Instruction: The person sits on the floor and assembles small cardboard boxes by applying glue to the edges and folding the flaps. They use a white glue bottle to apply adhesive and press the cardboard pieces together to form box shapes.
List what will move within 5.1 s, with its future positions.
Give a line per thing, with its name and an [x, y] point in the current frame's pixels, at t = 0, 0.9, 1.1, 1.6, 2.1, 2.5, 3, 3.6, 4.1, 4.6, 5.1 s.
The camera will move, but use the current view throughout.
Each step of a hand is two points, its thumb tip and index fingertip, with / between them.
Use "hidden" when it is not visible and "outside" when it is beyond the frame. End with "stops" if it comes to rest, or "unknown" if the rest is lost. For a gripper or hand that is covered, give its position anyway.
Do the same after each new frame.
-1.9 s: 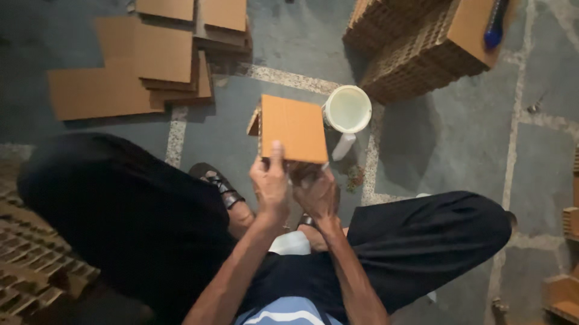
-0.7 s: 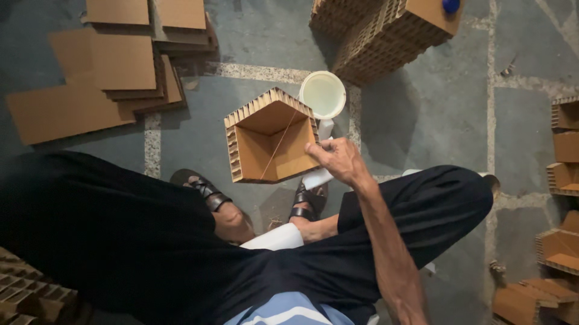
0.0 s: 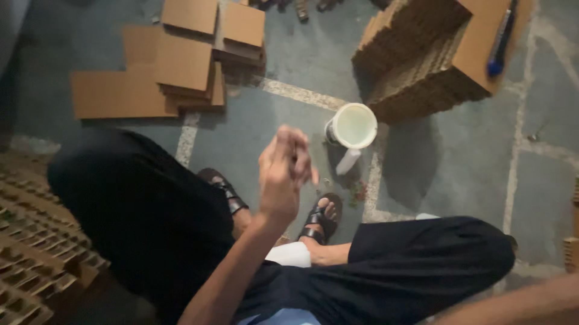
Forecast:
L-shaped three-panel cardboard blank: [129, 88] [129, 88] [129, 88] [129, 88] [129, 88] [142, 78] [133, 66] [154, 28] [233, 89] [243, 92] [281, 95]
white foam glue applicator stick: [348, 161] [348, 161] [348, 161] [348, 161] [348, 161] [348, 161] [348, 161] [348, 161] [348, 161] [350, 157] [403, 123]
stack of cardboard blanks: [197, 54] [205, 44] [209, 52] [212, 54] [221, 53] stops
left hand: [280, 128]/[307, 140] [202, 57]/[155, 50] [209, 67]/[171, 62] [200, 61]/[187, 73] [176, 85]/[141, 95] [181, 100]/[137, 90] [175, 104]/[141, 77] [140, 10]/[128, 15] [234, 121]/[217, 134] [233, 112]/[221, 112] [263, 119]/[247, 98]
right hand: [425, 152]/[419, 149] [288, 172]/[305, 158] [286, 171]/[305, 158] [285, 171]/[304, 157] [284, 170]/[303, 156] [284, 169]/[302, 156] [284, 168]/[302, 155] [287, 170]/[304, 158] [301, 161]/[306, 161] [358, 159]/[351, 154] [397, 122]/[399, 125]

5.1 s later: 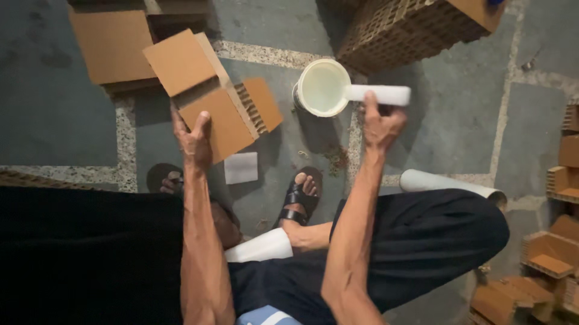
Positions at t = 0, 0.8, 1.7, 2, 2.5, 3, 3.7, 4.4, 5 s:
L-shaped three-panel cardboard blank: [213, 97] [203, 97] [195, 97] [204, 99] [200, 96] [202, 95] [203, 88] [205, 92] [227, 109]
white foam glue applicator stick: [377, 94] [360, 101] [289, 144] [284, 98] [296, 122] [297, 129] [358, 95] [362, 94] [305, 111]
left hand: [205, 116]/[180, 90] [201, 106]/[181, 87] [208, 105]/[196, 81] [219, 106]/[216, 84] [218, 104]/[218, 85] [219, 106]/[214, 82] [211, 106]/[210, 85] [206, 100]/[206, 83] [226, 101]/[235, 88]
right hand: [370, 93]/[372, 94] [364, 96]/[360, 100] [288, 145]/[295, 135] [286, 94]/[297, 87] [299, 120]/[305, 115] [303, 129]/[306, 127] [350, 91]/[359, 87] [364, 94]/[363, 99] [303, 111]/[313, 99]

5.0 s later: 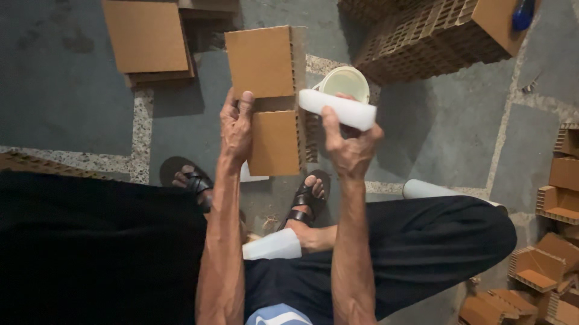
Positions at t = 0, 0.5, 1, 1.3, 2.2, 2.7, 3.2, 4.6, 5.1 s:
L-shaped three-panel cardboard blank: [271, 101] [275, 116] [279, 120] [276, 120] [285, 130] [285, 131] [283, 128] [288, 132] [277, 121]
white foam glue applicator stick: [337, 109] [327, 125] [341, 65] [336, 106] [359, 55] [360, 58] [394, 106] [385, 90] [336, 167]
left hand: [249, 95]/[256, 83] [262, 98]/[261, 85] [265, 102]/[266, 85] [261, 100]/[263, 86] [270, 107]/[273, 90] [271, 109]/[274, 89] [265, 108]/[269, 84] [273, 110]/[276, 85] [257, 103]/[260, 77]
right hand: [327, 110]/[337, 99] [313, 123]/[328, 113] [326, 65]/[339, 58] [323, 109]/[333, 108] [342, 58]/[349, 53] [341, 65]/[354, 56] [394, 102]/[384, 99] [371, 87]/[378, 78] [324, 172]/[329, 166]

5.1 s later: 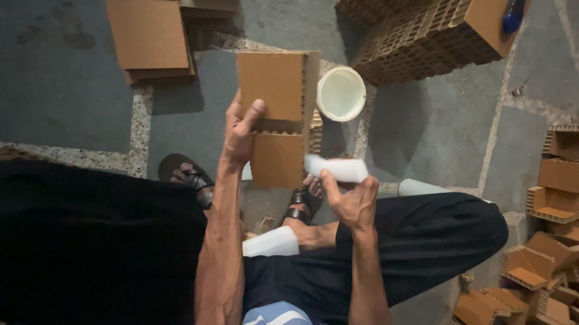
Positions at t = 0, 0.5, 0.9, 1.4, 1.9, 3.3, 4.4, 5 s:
L-shaped three-panel cardboard blank: [279, 122] [257, 102] [248, 95] [253, 78] [265, 70] [264, 80] [277, 61] [260, 101]
white foam glue applicator stick: [337, 168] [396, 125] [353, 92] [366, 105] [386, 105] [330, 58] [391, 126] [361, 97]
left hand: [260, 104]/[263, 79] [211, 89]/[235, 77] [190, 95]/[208, 75] [210, 91]/[215, 74] [246, 97]/[252, 83] [257, 104]/[259, 85] [251, 82]/[255, 68] [236, 134]/[209, 143]
right hand: [324, 172]/[330, 166] [384, 125]/[391, 123] [342, 94]/[353, 94] [364, 102]/[362, 111] [387, 108]/[380, 98] [313, 60]/[323, 47] [387, 123]/[388, 120] [350, 96]/[362, 97]

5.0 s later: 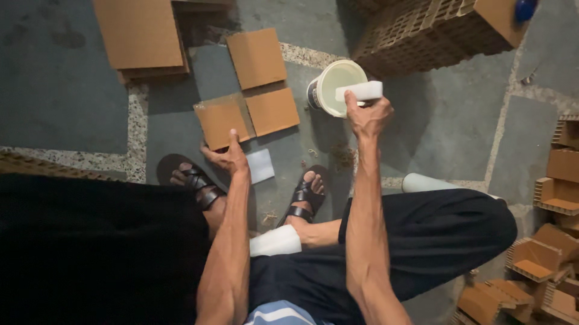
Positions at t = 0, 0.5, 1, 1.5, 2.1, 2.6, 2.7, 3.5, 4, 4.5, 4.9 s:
L-shaped three-panel cardboard blank: [255, 97] [258, 95] [258, 95] [256, 97] [249, 100] [257, 100] [253, 102] [246, 114] [251, 117] [254, 115] [256, 116]
white foam glue applicator stick: [359, 92] [369, 88] [298, 122] [272, 123] [266, 95] [284, 127] [290, 119] [258, 80] [241, 46] [259, 69] [272, 88]
left hand: [231, 132]/[204, 141] [235, 127]/[218, 131] [238, 127]/[220, 133] [238, 129]/[221, 134] [239, 129]/[222, 135] [241, 131]/[225, 136] [239, 134]/[219, 135] [241, 147]/[213, 139] [244, 146]/[215, 140] [245, 144]/[216, 137] [243, 143]/[215, 131]
right hand: [348, 91]/[359, 92] [360, 89]/[368, 89] [288, 124]/[298, 116] [265, 122]/[273, 116] [258, 97]/[267, 95] [276, 130]/[288, 126] [280, 120]/[294, 116] [250, 80]/[259, 76] [231, 49]/[240, 39] [252, 79]/[263, 74] [265, 96]/[274, 90]

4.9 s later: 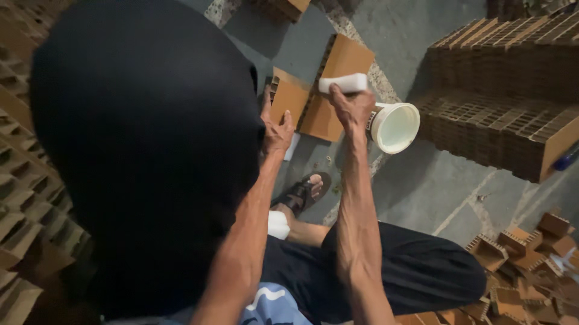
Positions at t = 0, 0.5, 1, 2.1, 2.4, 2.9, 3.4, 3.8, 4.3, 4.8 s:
L-shaped three-panel cardboard blank: [317, 97] [317, 83] [321, 81] [311, 86] [309, 85] [306, 86] [306, 85] [310, 89] [306, 87] [312, 88]
white foam glue applicator stick: [343, 84] [422, 137] [424, 133] [327, 127] [326, 115] [332, 84] [329, 88] [323, 126] [329, 90] [329, 134]
left hand: [285, 112]/[270, 83] [288, 65]/[307, 32] [286, 65]/[305, 36] [292, 59]/[306, 31] [292, 56]/[304, 37] [287, 58]/[304, 37] [294, 57]/[305, 38] [291, 60]/[304, 40] stops
right hand: [334, 86]/[341, 86] [412, 130]/[420, 133] [420, 130]/[417, 132] [319, 123]/[328, 117] [319, 109]/[331, 105] [324, 80]/[334, 74] [317, 90]/[326, 93] [314, 129]/[321, 128] [320, 90]/[326, 85] [320, 134]/[328, 132]

